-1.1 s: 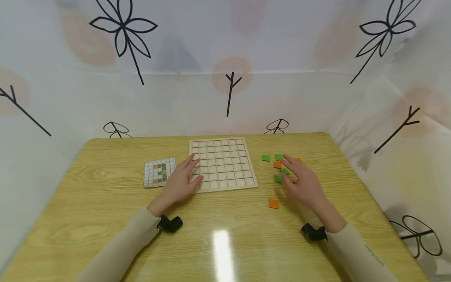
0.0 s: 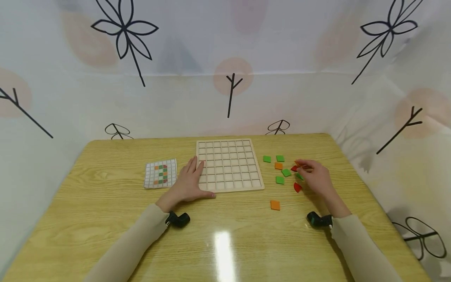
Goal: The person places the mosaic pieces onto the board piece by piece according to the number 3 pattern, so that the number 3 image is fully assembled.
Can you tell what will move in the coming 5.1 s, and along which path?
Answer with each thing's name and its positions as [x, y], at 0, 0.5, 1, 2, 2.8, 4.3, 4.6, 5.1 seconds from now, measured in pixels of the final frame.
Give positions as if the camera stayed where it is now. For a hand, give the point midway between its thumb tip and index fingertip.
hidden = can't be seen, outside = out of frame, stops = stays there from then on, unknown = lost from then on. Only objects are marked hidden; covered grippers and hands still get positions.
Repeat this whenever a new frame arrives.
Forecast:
red mosaic piece: [295, 168] [295, 168] [295, 168] [300, 165] [280, 156] [240, 147] [239, 148] [236, 148]
right hand: [304, 166] [303, 169] [303, 170] [305, 165] [287, 157] [247, 147] stops

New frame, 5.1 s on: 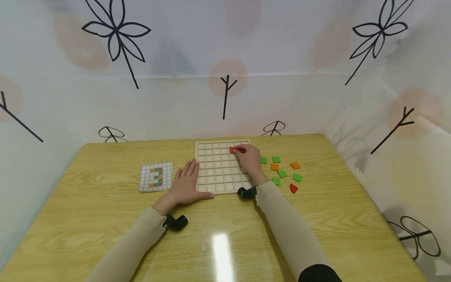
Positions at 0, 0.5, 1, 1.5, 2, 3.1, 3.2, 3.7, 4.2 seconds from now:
right hand: [240, 149] [239, 150] [240, 149] [255, 145] [284, 151] [285, 159] stops

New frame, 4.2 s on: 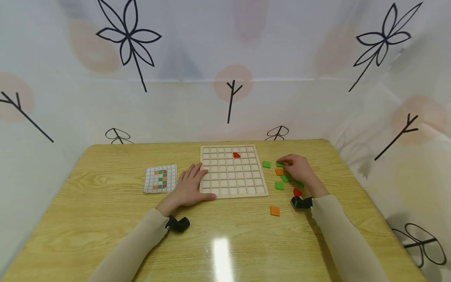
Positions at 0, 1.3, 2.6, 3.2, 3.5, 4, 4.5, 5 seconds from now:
green square tile: [280, 164] [244, 157] [230, 156] stops
right hand: [288, 164] [250, 157] [238, 155] [239, 154] [246, 152] [274, 154] [306, 162] [306, 167]

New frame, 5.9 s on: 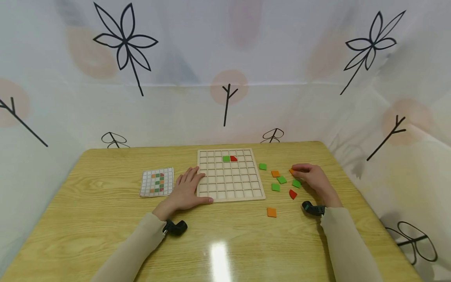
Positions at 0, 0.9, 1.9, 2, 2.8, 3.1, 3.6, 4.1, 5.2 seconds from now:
orange square tile: [292, 171] [295, 170] [267, 158] [262, 156] [230, 159] [223, 160] [223, 160] stops
right hand: [299, 170] [300, 170] [272, 158] [267, 157] [235, 158] [228, 159] stops

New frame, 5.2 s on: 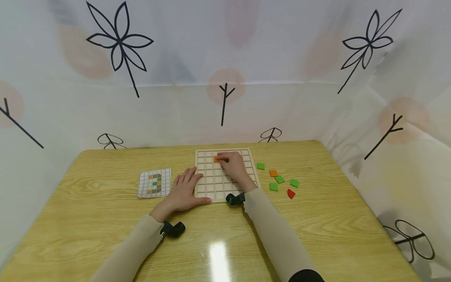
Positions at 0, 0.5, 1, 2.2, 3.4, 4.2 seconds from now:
right hand: [223, 160] [225, 159] [224, 160] [251, 155] [267, 165] [266, 166]

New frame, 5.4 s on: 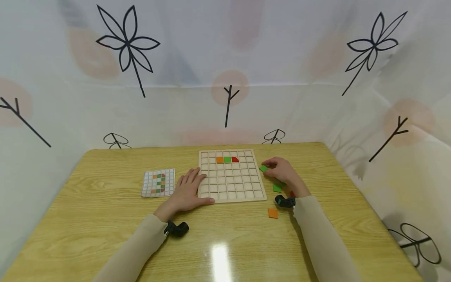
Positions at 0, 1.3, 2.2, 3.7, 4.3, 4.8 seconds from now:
green square tile: [264, 168] [245, 166] [239, 166] stops
right hand: [269, 169] [252, 166] [245, 167] [243, 165] [245, 163] [260, 163]

